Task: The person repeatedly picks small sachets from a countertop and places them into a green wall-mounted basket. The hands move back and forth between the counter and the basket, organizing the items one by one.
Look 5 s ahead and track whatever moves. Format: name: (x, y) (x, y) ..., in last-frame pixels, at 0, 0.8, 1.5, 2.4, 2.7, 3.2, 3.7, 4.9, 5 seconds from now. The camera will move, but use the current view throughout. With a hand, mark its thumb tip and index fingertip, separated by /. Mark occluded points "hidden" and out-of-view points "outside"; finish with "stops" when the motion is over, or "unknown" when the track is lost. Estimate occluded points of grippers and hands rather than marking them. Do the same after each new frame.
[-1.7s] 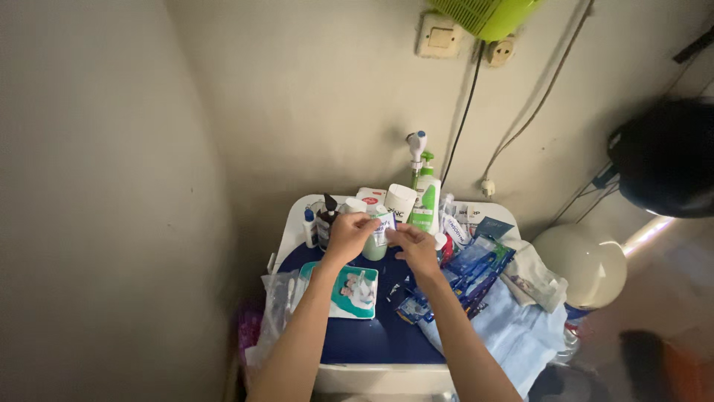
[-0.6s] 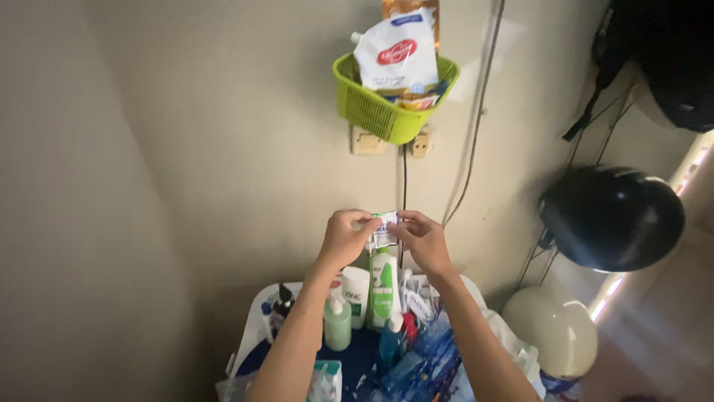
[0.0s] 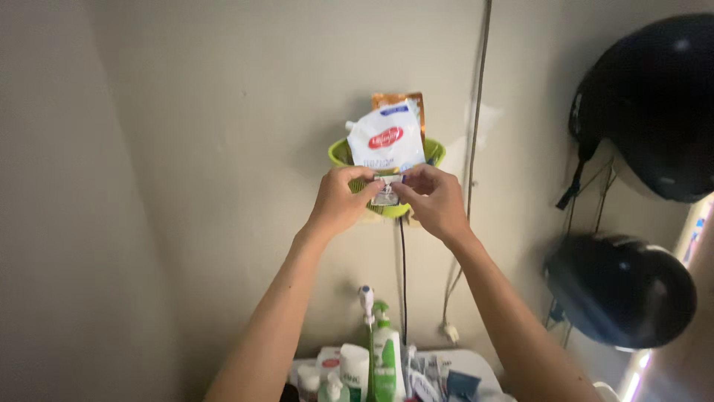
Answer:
white sachet with green and blue edges: (386, 190) (348, 133) (350, 147) hidden hidden hidden hidden hidden hidden
left hand: (380, 185)/(374, 183) (340, 132)/(344, 124) (346, 143)/(350, 139) (337, 148)/(343, 137) (314, 159)/(318, 147) (275, 232)/(277, 221) (293, 303)/(295, 300) outside outside
right hand: (397, 188)/(404, 186) (353, 129)/(357, 124) (359, 147)/(359, 143) (359, 154)/(359, 139) (362, 156)/(364, 139) (331, 232)/(327, 221) (333, 303)/(330, 296) outside outside

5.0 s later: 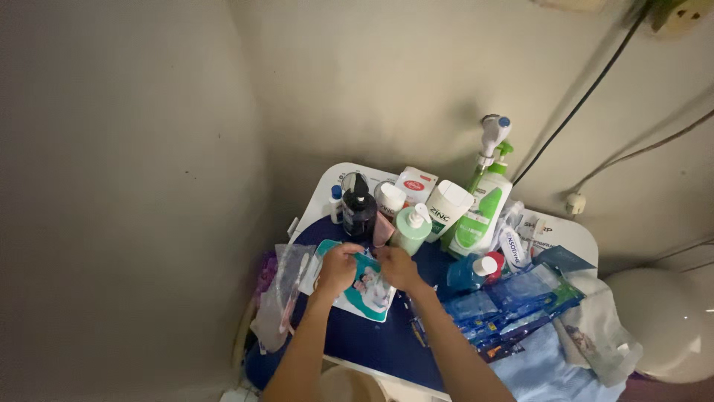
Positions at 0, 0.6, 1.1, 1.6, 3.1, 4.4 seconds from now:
white sachet with green and blue edges: hidden (366, 252) (366, 253) (375, 253) (431, 224) (697, 104)
left hand: (351, 257)/(362, 248) (348, 260)/(359, 253) (349, 259)/(360, 252) (357, 248)/(358, 243) (420, 219)/(420, 220) (625, 83)/(615, 75)
right hand: (383, 258)/(378, 256) (376, 258)/(370, 256) (378, 258)/(372, 253) (391, 261)/(384, 256) (435, 227)/(430, 224) (705, 84)/(699, 74)

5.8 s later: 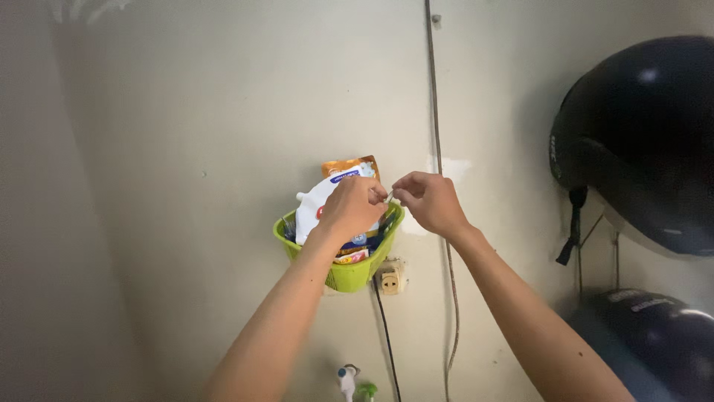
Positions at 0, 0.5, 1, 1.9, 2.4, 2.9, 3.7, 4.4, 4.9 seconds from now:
white sachet with green and blue edges: (388, 203) (393, 213) (394, 226) (394, 226) hidden hidden hidden hidden hidden
left hand: (386, 207)/(384, 199) (385, 214)/(385, 203) (381, 209)/(382, 205) (366, 223)/(367, 222) (295, 287)/(297, 283) outside outside outside outside
right hand: (397, 192)/(398, 189) (396, 201)/(393, 199) (404, 205)/(398, 197) (402, 237)/(399, 225) (363, 336)/(360, 330) outside outside outside outside

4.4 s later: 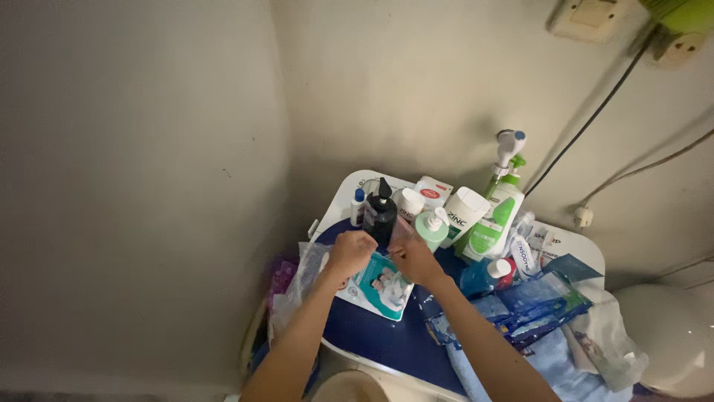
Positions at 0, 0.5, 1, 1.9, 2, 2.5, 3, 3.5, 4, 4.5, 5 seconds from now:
blue and white sachet: hidden hidden (374, 253) (386, 244) (389, 239) (421, 208) (456, 178) (515, 134) (644, 31) outside outside
left hand: (374, 245)/(374, 245) (373, 252)/(375, 253) (371, 248)/(372, 250) (382, 249)/(382, 245) (388, 245)/(388, 240) (415, 216)/(414, 215) (451, 178)/(450, 178) (503, 134)/(500, 137) (634, 27)/(622, 26) outside outside
right hand: (396, 256)/(392, 251) (384, 256)/(377, 252) (382, 257)/(379, 257) (402, 248)/(397, 242) (407, 241)/(403, 236) (432, 211)/(437, 199) (471, 180)/(475, 172) (534, 136)/(537, 127) (680, 34)/(696, 12) outside outside

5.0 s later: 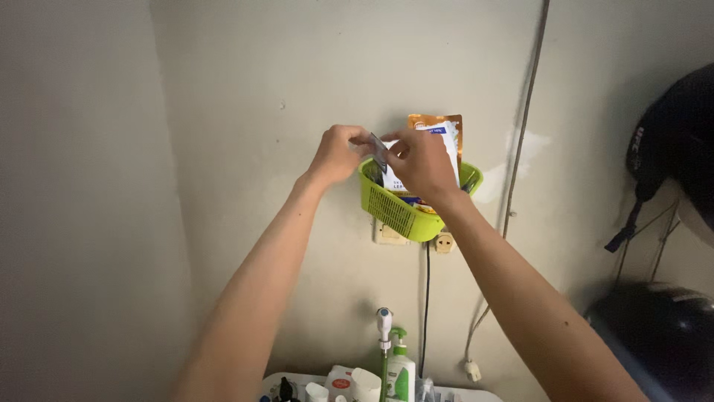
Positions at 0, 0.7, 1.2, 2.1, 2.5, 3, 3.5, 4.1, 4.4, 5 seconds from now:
blue and white sachet: (378, 153) (377, 163) (379, 174) hidden hidden hidden hidden hidden hidden hidden
left hand: (370, 149)/(374, 147) (370, 153)/(375, 151) (372, 165)/(373, 161) (354, 167)/(357, 162) (330, 200)/(332, 195) (303, 247)/(305, 240) (299, 298)/(300, 292) (303, 365)/(306, 360) outside outside
right hand: (383, 151)/(383, 137) (379, 157)/(379, 150) (380, 174)/(383, 170) (401, 171)/(396, 156) (395, 181)/(392, 166) (333, 249)/(327, 239) (323, 306)/(317, 303) (331, 367)/(328, 355) outside/(326, 394) outside

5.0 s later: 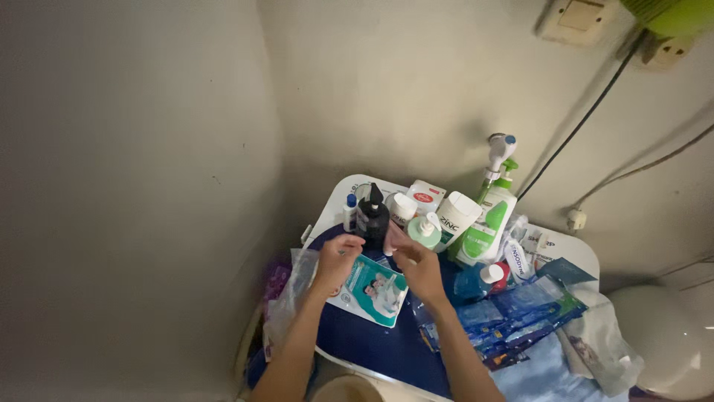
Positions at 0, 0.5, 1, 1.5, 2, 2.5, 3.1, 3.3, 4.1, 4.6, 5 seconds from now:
blue and white sachet: hidden hidden hidden hidden (374, 251) (420, 201) (501, 149) (526, 132) outside outside outside
left hand: (360, 248)/(362, 242) (376, 260)/(380, 259) (374, 259)/(380, 258) (368, 261)/(375, 261) (360, 245)/(369, 244) (419, 211)/(415, 212) (490, 152)/(491, 149) (516, 134)/(516, 131) outside outside outside
right hand: (397, 256)/(394, 249) (384, 271)/(386, 262) (375, 270)/(380, 271) (371, 268)/(378, 270) (383, 263)/(381, 248) (435, 207)/(443, 190) (509, 153)/(503, 151) (534, 138)/(528, 137) outside/(707, 8) outside outside

